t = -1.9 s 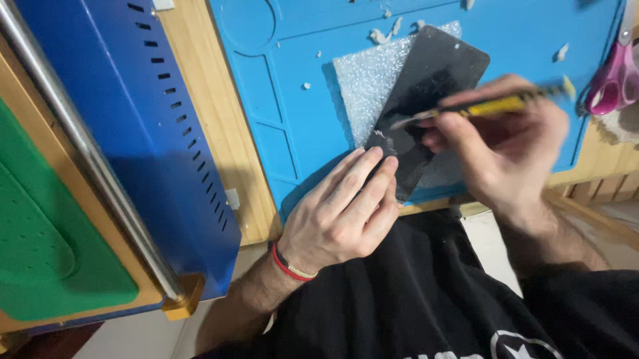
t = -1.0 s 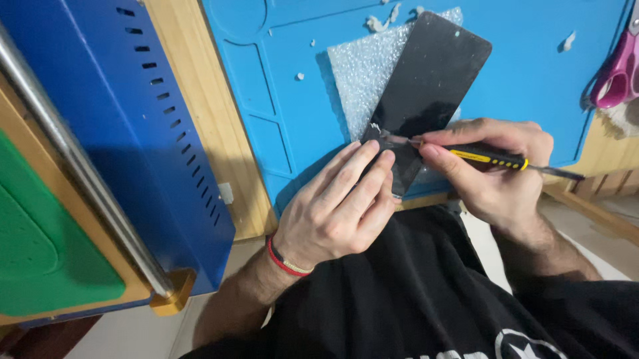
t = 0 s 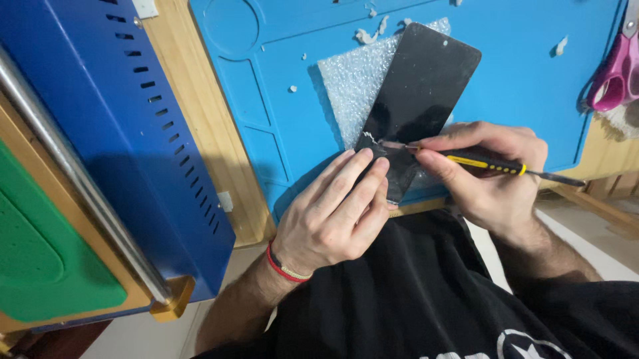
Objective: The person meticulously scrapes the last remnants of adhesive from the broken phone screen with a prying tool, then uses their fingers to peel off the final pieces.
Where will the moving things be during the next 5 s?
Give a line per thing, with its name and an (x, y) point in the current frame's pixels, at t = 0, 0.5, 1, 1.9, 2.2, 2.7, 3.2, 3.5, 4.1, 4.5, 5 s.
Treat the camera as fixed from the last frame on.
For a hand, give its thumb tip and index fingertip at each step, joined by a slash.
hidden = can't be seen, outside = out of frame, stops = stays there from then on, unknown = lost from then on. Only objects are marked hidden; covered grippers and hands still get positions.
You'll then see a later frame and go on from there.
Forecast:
yellow and black prying tool: (480, 162) (480, 165) (486, 162) (482, 169) (479, 175) (482, 174) (486, 166) (488, 164) (526, 99) (489, 115) (489, 115)
left hand: (384, 190)/(382, 186) (386, 189)/(382, 188) (386, 189)/(382, 186) (384, 191)/(380, 187) (387, 191)/(381, 186) (385, 190)/(381, 187) (386, 200)/(384, 181) (394, 205)/(384, 182) (384, 189)/(377, 192) (373, 198)/(375, 193) (365, 203)/(371, 194)
right hand: (417, 154)/(426, 145) (421, 156)/(434, 151) (423, 148)/(436, 142) (422, 154)/(435, 151) (419, 160)/(428, 153) (417, 169)/(428, 161) (424, 167)/(434, 159) (422, 163)/(435, 157) (485, 120)/(534, 156) (365, 138)/(367, 132) (398, 134)/(379, 145)

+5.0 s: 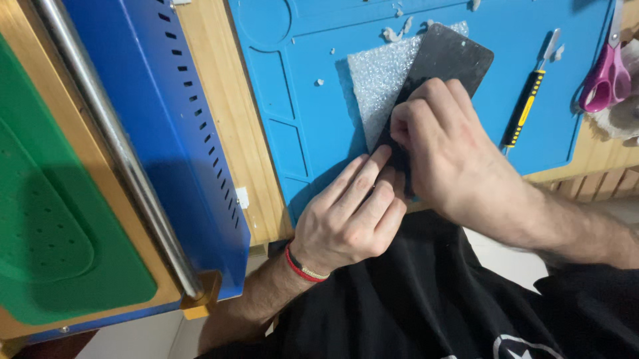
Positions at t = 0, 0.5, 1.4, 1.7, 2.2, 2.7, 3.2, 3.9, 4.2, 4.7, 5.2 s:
right hand: (421, 127)/(404, 137) (434, 120)/(419, 124) (407, 135)/(404, 116) (414, 128)/(402, 129) (415, 128)/(406, 132) (414, 148)/(413, 114) (414, 133)/(400, 144) (414, 160)/(400, 120) (390, 129)/(390, 133) (430, 124)/(412, 139) (458, 114)/(457, 106)

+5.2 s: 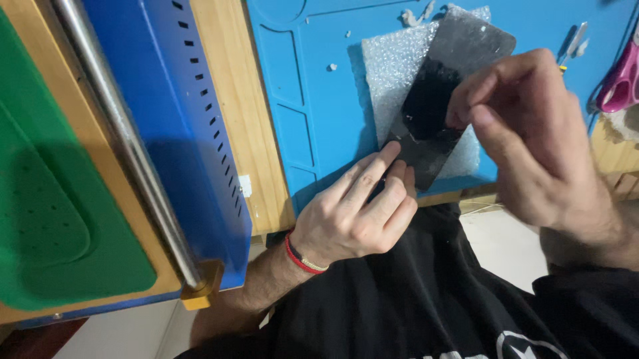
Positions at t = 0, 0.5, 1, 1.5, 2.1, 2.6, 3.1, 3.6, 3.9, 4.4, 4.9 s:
left hand: (410, 177)/(408, 177) (419, 183)/(421, 179) (445, 183)/(425, 185) (364, 90)/(397, 53) (328, 72)/(339, 54) (445, 159)/(449, 137) (524, 225)/(521, 218) (478, 273)/(497, 198) (414, 140)/(450, 113) (446, 155)/(473, 130) (388, 123)/(449, 71)
right hand: (480, 107)/(478, 99) (510, 151)/(487, 156) (509, 184)/(539, 112) outside (453, 1)/outside (476, 170)/(467, 159) (546, 212)/(536, 204) (380, 263)/(399, 203) outside/(638, 101) (633, 30)/(620, 52) (434, 303)/(400, 182)

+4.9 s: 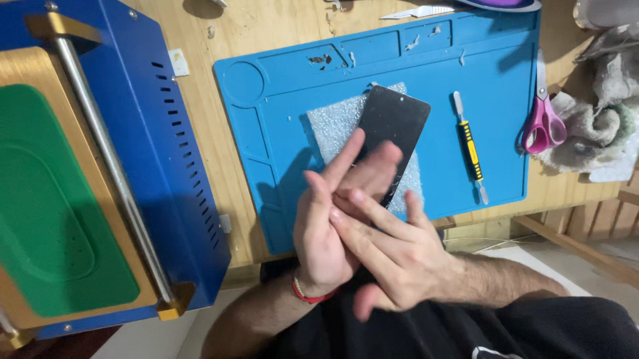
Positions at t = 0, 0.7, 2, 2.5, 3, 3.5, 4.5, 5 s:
black cracked phone screen: (384, 146) (384, 146) (384, 146) (384, 146) (378, 149) (386, 155) (347, 189) (347, 189)
grayish wad of adhesive: hidden hidden hidden hidden (408, 122) (237, 76) stops
left hand: (309, 174)/(361, 135) (312, 191)/(360, 201) (311, 245)/(373, 178) (261, 196)/(361, 138) (393, 229)/(369, 136) (377, 209)/(384, 144) (349, 238)/(367, 220) (370, 250)/(352, 262)
right hand: (360, 318)/(336, 218) (461, 23)/(430, 23) (366, 349)/(305, 228) (349, 320)/(328, 220) (403, 131)/(420, 115) (409, 50)/(386, 58) (402, 232)/(363, 193) (400, 203)/(391, 199)

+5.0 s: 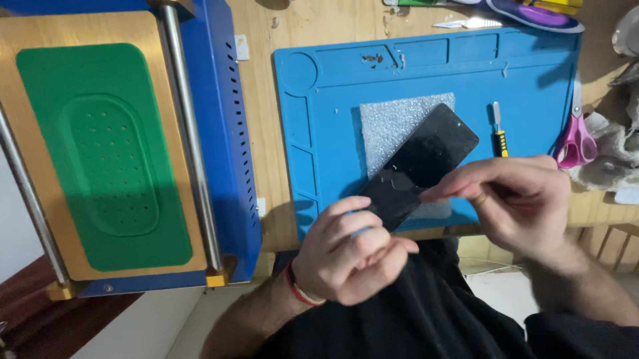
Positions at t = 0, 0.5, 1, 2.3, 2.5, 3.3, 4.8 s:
black cracked phone screen: (417, 168) (388, 162) (377, 163) (467, 164) (459, 160) (408, 154) (386, 121)
left hand: (417, 235)/(400, 245) (373, 208)/(381, 213) (366, 199)/(376, 206) (444, 224)/(408, 183) (399, 179)/(398, 168) (407, 164)/(405, 157) (383, 147)/(375, 108)
right hand: (454, 190)/(440, 189) (348, 59)/(335, 55) (324, 67)/(337, 54) (447, 195)/(444, 190) (441, 193)/(439, 180) (420, 183)/(425, 177) (479, 151)/(500, 151)

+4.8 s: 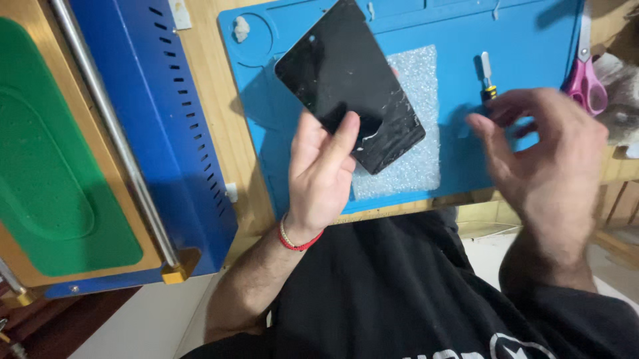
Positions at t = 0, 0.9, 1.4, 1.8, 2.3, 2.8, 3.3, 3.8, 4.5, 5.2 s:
black cracked phone screen: (351, 88) (379, 109) (382, 113) (376, 112) (373, 110) (377, 113) (395, 102) stops
yellow and black prying tool: (494, 112) (445, 70) (428, 90) (430, 78) (429, 86) (482, 69) (556, 102) (432, 76) (437, 72) (415, 86)
left hand: (350, 119)/(341, 73) (337, 123)/(341, 100) (346, 115)/(346, 98) (337, 107)/(346, 96) (332, 96)/(359, 85) (345, 113)/(343, 100) (403, 122)/(372, 61) (400, 167)/(376, 101) (401, 177)/(368, 107) (395, 180)/(366, 100)
right hand: (467, 114)/(491, 111) (394, 119)/(444, 66) (370, 138)/(396, 115) (371, 120)/(400, 99) (371, 132)/(395, 111) (423, 103)/(451, 81) (492, 125)/(524, 106) (379, 124)/(409, 99) (377, 116)/(409, 90) (359, 128)/(388, 109)

